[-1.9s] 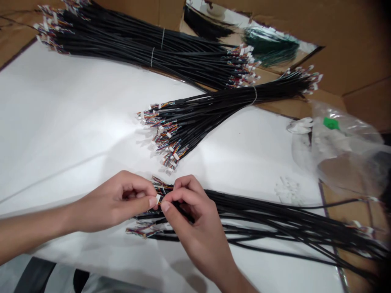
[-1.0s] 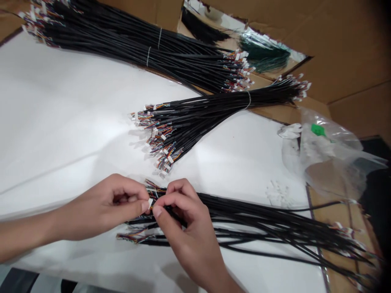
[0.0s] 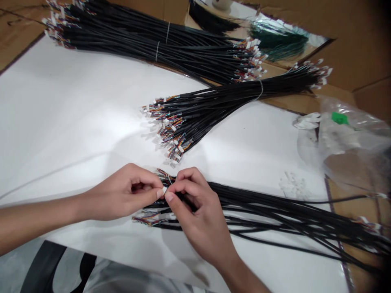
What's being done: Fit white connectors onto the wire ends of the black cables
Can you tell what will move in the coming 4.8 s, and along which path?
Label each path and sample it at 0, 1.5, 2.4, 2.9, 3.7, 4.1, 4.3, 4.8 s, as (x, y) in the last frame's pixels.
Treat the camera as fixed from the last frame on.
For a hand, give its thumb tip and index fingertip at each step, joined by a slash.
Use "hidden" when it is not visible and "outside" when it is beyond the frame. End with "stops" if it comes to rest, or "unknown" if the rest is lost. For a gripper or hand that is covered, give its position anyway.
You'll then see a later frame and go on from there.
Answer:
black cable with colored wire ends: (167, 196) (173, 194) (171, 189) (170, 190) (168, 195) (168, 198) (168, 200) (167, 202)
left hand: (167, 190)/(151, 206) (158, 194)/(166, 202) (167, 187)/(163, 200) (166, 186)/(164, 200) (164, 189)/(161, 203) (163, 191)/(157, 206) (164, 193)/(153, 207) (163, 194)/(151, 209)
right hand: (168, 191)/(165, 198) (179, 185)/(170, 186) (173, 186)/(173, 193) (172, 189)/(173, 196) (169, 193)/(170, 199) (171, 192)/(171, 200) (172, 193)/(173, 200) (174, 203)/(173, 207)

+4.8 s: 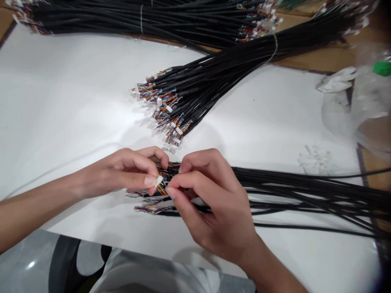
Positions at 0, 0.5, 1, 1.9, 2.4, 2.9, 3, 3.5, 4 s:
right hand: (172, 189)/(171, 193) (172, 189)/(169, 192) (174, 187)/(170, 192) (170, 186)/(162, 185) (171, 185)/(163, 184) (172, 187)/(162, 187) stops

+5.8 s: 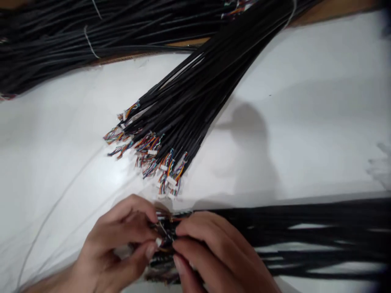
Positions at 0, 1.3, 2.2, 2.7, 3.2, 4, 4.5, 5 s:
small white connector: (159, 242) outside outside outside outside outside outside outside
black cable with colored wire ends: (169, 242) outside outside outside outside outside outside outside
left hand: (155, 239)/(165, 246) outside outside outside outside outside outside (152, 292)/outside
right hand: (184, 246)/(174, 251) outside outside (165, 291)/outside (170, 292)/outside (181, 271)/outside (184, 283)/outside (191, 289)/outside

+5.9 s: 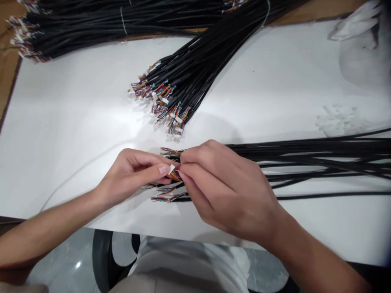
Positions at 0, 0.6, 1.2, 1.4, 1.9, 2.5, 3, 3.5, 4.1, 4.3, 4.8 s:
left hand: (174, 168)/(177, 176) (181, 169)/(182, 175) (178, 168)/(181, 169) (175, 167)/(179, 177) (172, 172)/(178, 181) (171, 167)/(176, 176) (173, 170)/(180, 178) (173, 169)/(180, 175) (172, 171)/(179, 178) (173, 170)/(181, 178) (172, 172)/(178, 181)

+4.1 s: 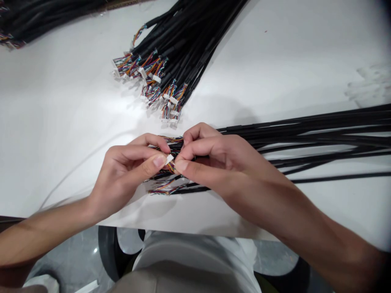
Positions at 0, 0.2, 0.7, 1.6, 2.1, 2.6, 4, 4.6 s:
left hand: (166, 160)/(174, 167) (168, 159)/(176, 167) (168, 162)/(173, 171) (171, 167)/(167, 180) (171, 166)/(166, 181) (169, 162)/(166, 176) (168, 164)/(162, 178) (167, 166)/(162, 182)
right hand: (177, 162)/(180, 180) (175, 162)/(178, 179) (174, 159)/(179, 179) (166, 170)/(172, 180) (162, 168)/(171, 180) (170, 161)/(172, 174) (168, 169)/(168, 177) (167, 174)/(172, 175)

